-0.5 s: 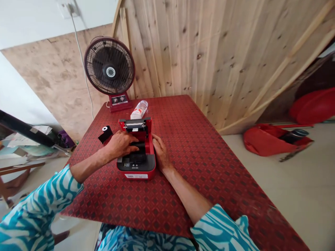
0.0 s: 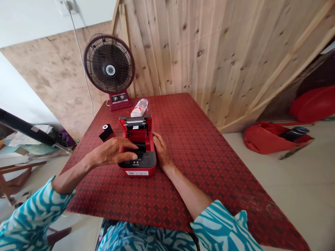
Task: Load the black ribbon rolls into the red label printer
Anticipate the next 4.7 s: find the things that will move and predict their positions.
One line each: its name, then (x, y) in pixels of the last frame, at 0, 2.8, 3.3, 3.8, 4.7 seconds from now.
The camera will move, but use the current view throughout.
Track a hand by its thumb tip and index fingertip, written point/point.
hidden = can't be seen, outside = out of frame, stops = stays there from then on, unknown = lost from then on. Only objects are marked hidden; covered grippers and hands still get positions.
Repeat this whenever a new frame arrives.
left hand: (136, 153)/(140, 149) (123, 157)/(125, 136) (125, 158)/(125, 136) (124, 158)/(128, 138) (122, 156)/(125, 138)

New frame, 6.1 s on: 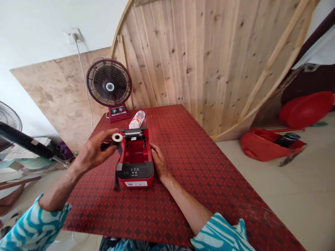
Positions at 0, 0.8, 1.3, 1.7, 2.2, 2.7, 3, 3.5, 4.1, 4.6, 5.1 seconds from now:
black ribbon roll with white core: (106, 142) (106, 142) (106, 142) (107, 142) (101, 148) (130, 159) (135, 155) (137, 158) stops
left hand: (117, 146)/(119, 133) (120, 139)/(120, 136) (105, 143)/(104, 136) (109, 144)/(109, 140) (103, 155)/(106, 147) (132, 164)/(136, 154) (136, 159)/(140, 152) (137, 161)/(141, 158) (133, 178)/(139, 164) (131, 181)/(136, 173) (131, 181)/(136, 174)

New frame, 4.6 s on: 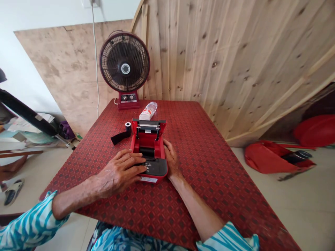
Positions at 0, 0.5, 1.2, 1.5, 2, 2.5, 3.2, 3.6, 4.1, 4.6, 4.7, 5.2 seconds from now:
left hand: (141, 177)/(147, 169) (141, 177)/(147, 170) (139, 178)/(143, 162) (143, 177)/(147, 160) (131, 119)/(132, 113) (133, 122)/(139, 119) (134, 122)/(141, 121) (133, 125)/(141, 124) (132, 155)/(141, 153) (134, 151)/(139, 140) (135, 152)/(138, 134) (133, 151)/(135, 132)
right hand: (164, 145)/(160, 139) (164, 146)/(160, 139) (164, 146)/(160, 139) (164, 146)/(160, 139) (164, 145)/(159, 139) (166, 144)/(161, 139) (149, 156)/(149, 161) (152, 172)/(147, 173) (151, 183)/(145, 180) (161, 149)/(161, 139) (161, 151)/(161, 139) (159, 151)/(158, 142)

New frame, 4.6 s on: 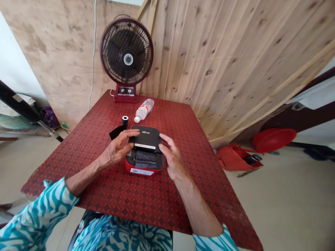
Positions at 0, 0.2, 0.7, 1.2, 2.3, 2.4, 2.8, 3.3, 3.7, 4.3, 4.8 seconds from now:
left hand: (133, 144)/(139, 134) (133, 146)/(138, 129) (133, 145)/(134, 125) (120, 133)/(119, 122) (129, 153)/(134, 133) (129, 153)/(134, 133) (129, 153)/(134, 134) (137, 142)/(141, 137) (144, 135)/(148, 132) (143, 141)/(144, 145) (145, 143)/(151, 143)

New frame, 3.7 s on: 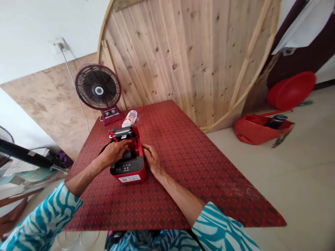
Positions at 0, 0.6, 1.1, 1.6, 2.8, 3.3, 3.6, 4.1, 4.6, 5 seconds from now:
black ribbon roll with white core: (113, 140) (113, 140) (113, 140) (113, 140) (113, 140) (113, 140) (113, 140) (97, 136) (128, 149) (130, 152)
black ribbon roll with white core: (127, 153) (128, 154) (131, 152) (119, 141) (98, 139) (103, 141) stops
left hand: (127, 146)/(132, 142) (129, 151)/(133, 155) (128, 153)/(135, 151) (117, 146)/(123, 135) (100, 141)/(97, 136) (103, 140)/(105, 133) (112, 141)/(116, 136) (99, 139)/(98, 135) (130, 154)/(133, 145) (132, 155)/(135, 154)

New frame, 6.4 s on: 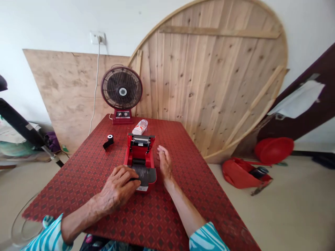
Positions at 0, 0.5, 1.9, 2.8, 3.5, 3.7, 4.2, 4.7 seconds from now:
black ribbon roll with white core: (139, 162) (139, 162) (139, 162) (139, 162) (143, 157) (141, 149) (121, 136) (122, 139)
left hand: (136, 184)/(142, 184) (135, 185)/(142, 185) (126, 168)/(129, 149) (131, 160)/(138, 156) (143, 162)/(150, 157) (136, 153)/(143, 141) (121, 137)/(121, 134) (111, 132)/(110, 128)
right hand: (161, 151)/(158, 145) (156, 152)/(150, 154) (157, 163)/(154, 157) (155, 162)/(152, 155) stops

